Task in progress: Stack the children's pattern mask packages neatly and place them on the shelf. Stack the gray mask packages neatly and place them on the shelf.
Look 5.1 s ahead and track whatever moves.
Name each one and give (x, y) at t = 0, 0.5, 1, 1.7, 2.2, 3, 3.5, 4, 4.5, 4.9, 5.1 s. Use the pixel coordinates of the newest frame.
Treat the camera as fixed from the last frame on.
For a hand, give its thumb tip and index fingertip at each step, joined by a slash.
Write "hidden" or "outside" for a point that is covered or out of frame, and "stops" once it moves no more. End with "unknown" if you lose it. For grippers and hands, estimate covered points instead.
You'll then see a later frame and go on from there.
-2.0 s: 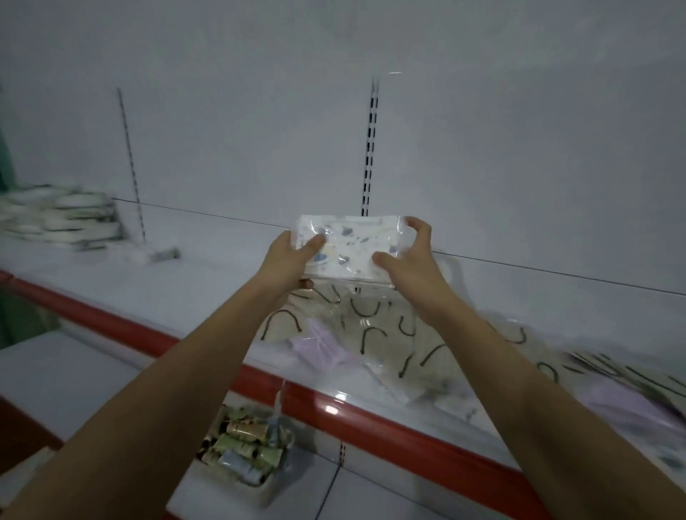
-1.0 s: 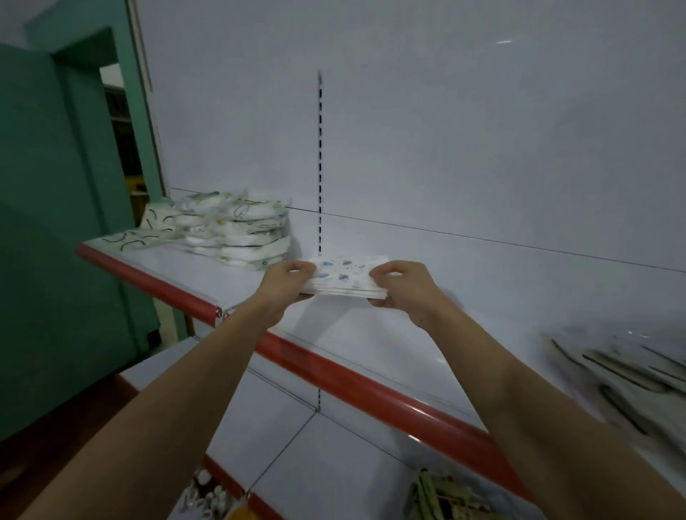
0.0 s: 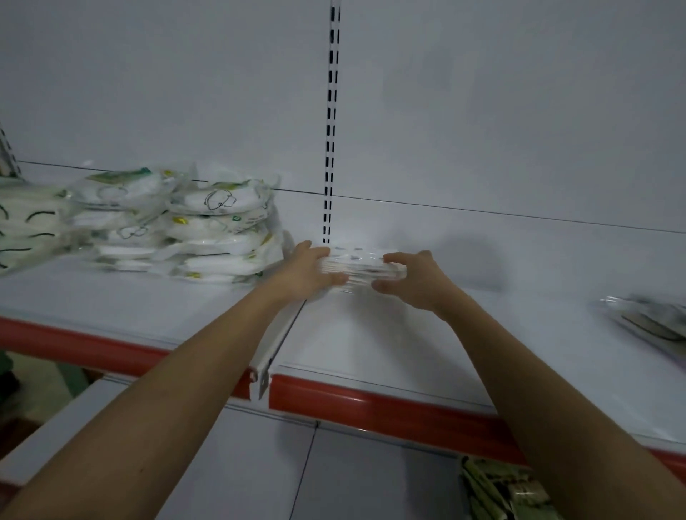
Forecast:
stack of gray mask packages: (648, 324) (648, 324) (648, 324) (648, 324) (679, 353) (553, 286) (502, 251) (566, 254) (514, 254) (528, 231) (587, 254)
left hand: (347, 275)/(332, 253) (342, 286)/(330, 249) (349, 274)/(334, 239) (530, 273)/(516, 276) outside/(676, 298) (605, 227)/(595, 205) (538, 208)/(562, 193) (638, 234)/(632, 197) (571, 228)/(554, 165) (593, 218)/(580, 189) (662, 211)/(633, 222)
right hand: (373, 282)/(385, 258) (381, 294)/(394, 253) (388, 265)/(401, 246) (579, 267)/(596, 304) outside outside outside/(685, 265) outside (637, 311)/(651, 313) outside outside/(678, 238)

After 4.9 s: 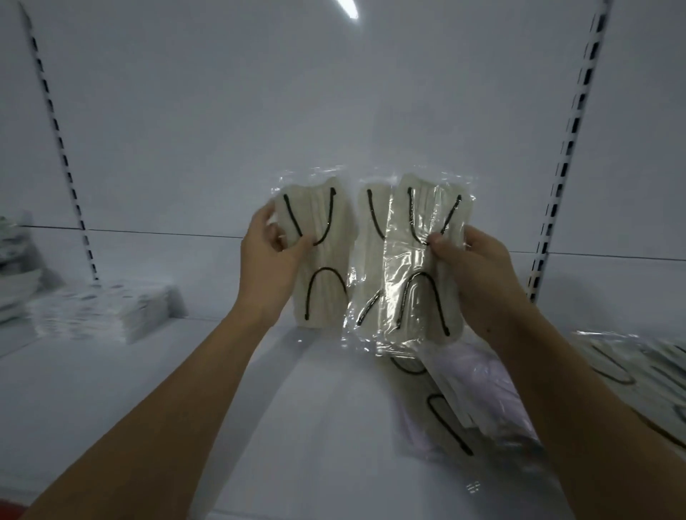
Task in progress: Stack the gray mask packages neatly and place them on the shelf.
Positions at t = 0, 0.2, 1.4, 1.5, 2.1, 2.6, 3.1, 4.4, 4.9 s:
stack of gray mask packages: (322, 255) (381, 275) (322, 265) (323, 269) (360, 278) (374, 294) (379, 276) (339, 261) (367, 277)
left hand: (309, 235)/(292, 205) (341, 222)/(351, 237) (325, 253)/(332, 221) (326, 253)/(333, 223) (386, 261)/(377, 226) (386, 290)/(361, 193) (382, 267)/(388, 252) (309, 250)/(308, 181) (375, 254)/(386, 247)
right hand: (431, 237)/(425, 240) (400, 245)/(394, 252) (395, 319)/(411, 329) (376, 354)/(416, 350) (397, 242)/(404, 240) (388, 263)/(396, 252) (524, 351)/(524, 355) (429, 379)/(450, 364) (437, 244)/(438, 260)

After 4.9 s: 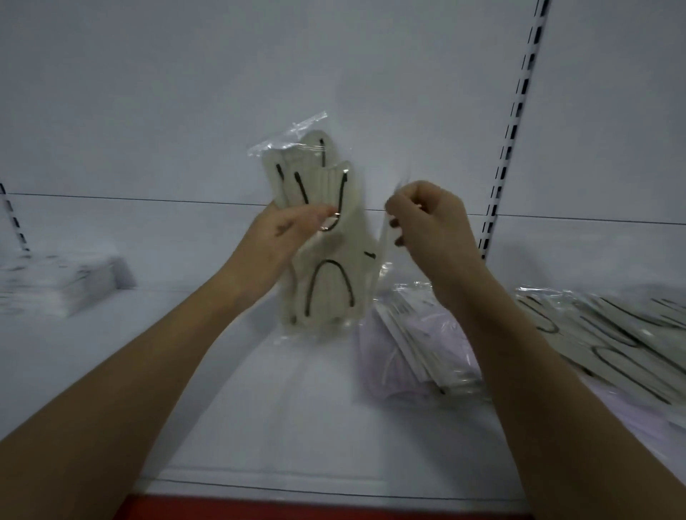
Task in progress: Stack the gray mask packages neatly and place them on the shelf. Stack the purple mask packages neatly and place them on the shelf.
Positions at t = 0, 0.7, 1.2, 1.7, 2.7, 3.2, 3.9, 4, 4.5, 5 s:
stack of gray mask packages: (318, 236) (325, 249) (320, 250) (292, 222) (240, 283) (220, 302) (212, 303) stops
left hand: (326, 214)/(339, 208) (326, 220)/(246, 132) (323, 210)/(297, 180) (291, 186)/(281, 181) (182, 281)/(171, 242) (165, 321)/(188, 295) (175, 317)/(189, 292) (177, 316)/(190, 291) (214, 265)/(223, 243) (404, 323)/(380, 296)
right hand: (389, 204)/(390, 220) (329, 253)/(332, 223) (319, 238)/(341, 220) (310, 277)/(331, 240) (278, 290)/(309, 257) (238, 298)/(267, 278) (223, 325)/(239, 294) (225, 325)/(241, 294) (287, 204)/(291, 218) (508, 302)/(507, 298)

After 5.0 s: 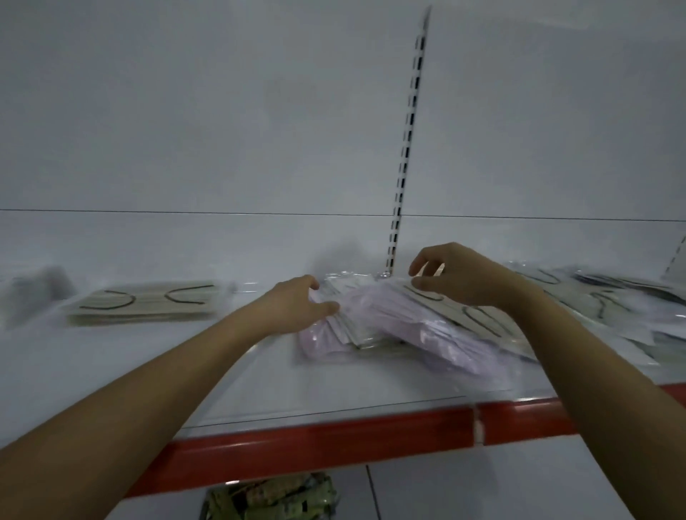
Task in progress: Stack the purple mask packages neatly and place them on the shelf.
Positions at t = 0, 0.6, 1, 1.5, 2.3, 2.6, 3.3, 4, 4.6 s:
gray mask package with black loops: (466, 314) (497, 290) (520, 289) (521, 247) (566, 275) stops
stack of purple mask packages: (413, 322) (413, 322) (413, 322) (413, 322) (424, 311) (424, 279) (334, 224) (379, 234) (369, 224)
left hand: (339, 303)/(321, 285) (441, 291)/(417, 288) (451, 279)/(421, 268) (513, 248)/(505, 242) (434, 283)/(422, 263) (432, 251)/(421, 244) (372, 209)/(363, 204) (424, 210)/(420, 214) (406, 215)/(426, 209)
right hand: (412, 280)/(411, 277) (494, 302)/(492, 299) (491, 280)/(493, 279) (474, 226)/(468, 221) (451, 299)/(439, 285) (454, 232)/(462, 231) (424, 327)/(422, 315) (430, 270)/(415, 266) (465, 226)/(478, 225)

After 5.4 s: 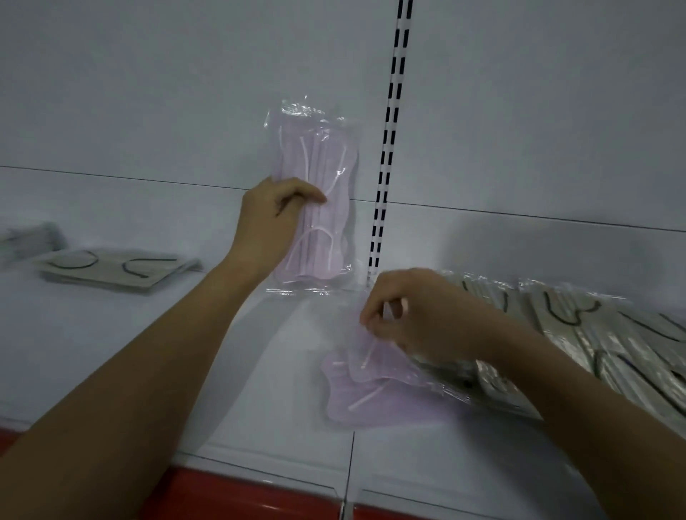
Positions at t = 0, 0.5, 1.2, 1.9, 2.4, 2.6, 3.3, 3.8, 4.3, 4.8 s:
stack of purple mask packages: (313, 201) (365, 208) (321, 209) (329, 205) (302, 194) (294, 199) (282, 201) (313, 202) (323, 238) (331, 246)
left hand: (290, 200)/(320, 195) (374, 180)/(365, 227) (303, 205)/(330, 205) (324, 190)/(309, 123) (293, 190)/(309, 171) (281, 206)/(301, 204) (285, 195)/(297, 190) (317, 216)/(275, 123) (327, 211)/(286, 145) (348, 241)/(324, 194)
right hand: (368, 323)/(365, 328) (364, 260)/(352, 251) (426, 211)/(424, 222) (328, 369)/(323, 331) (342, 336)/(333, 307) (335, 423)/(299, 333) (414, 169)/(439, 196) (354, 194)/(390, 152) (323, 234)/(350, 200) (318, 270)/(327, 237)

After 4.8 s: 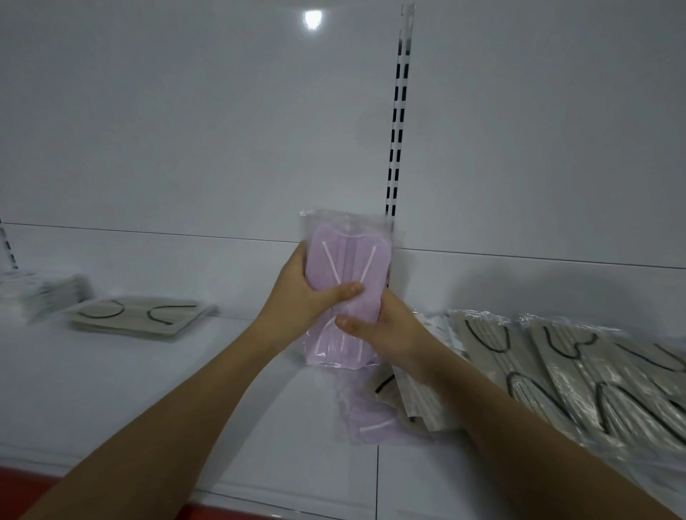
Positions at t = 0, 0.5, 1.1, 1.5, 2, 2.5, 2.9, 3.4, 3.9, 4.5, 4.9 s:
stack of purple mask packages: (345, 292) (317, 262) (306, 297) (292, 329) stops
small bunch of purple mask packages: (372, 413) (372, 413) (372, 413) (372, 413) (372, 413) (372, 413) (372, 413) (412, 422) (384, 338) (389, 309) (434, 199)
left hand: (361, 287)/(337, 245) (280, 225)/(270, 231) (259, 277)/(246, 248) (279, 346)/(267, 314) (267, 357)/(272, 317) (265, 276)/(267, 277) (404, 367)/(388, 353) (415, 421)/(416, 379) (351, 319)/(381, 320) (360, 269)/(382, 282) (421, 211)/(330, 125)
right hand: (333, 314)/(340, 282) (362, 293)/(374, 288) (351, 307)/(369, 275) (322, 342)/(319, 332) (325, 338)/(337, 328) (376, 337)/(369, 332) (426, 362)/(401, 365) (429, 379)/(415, 362) (436, 329)/(425, 324) (374, 313)/(385, 217) (436, 192)/(443, 170)

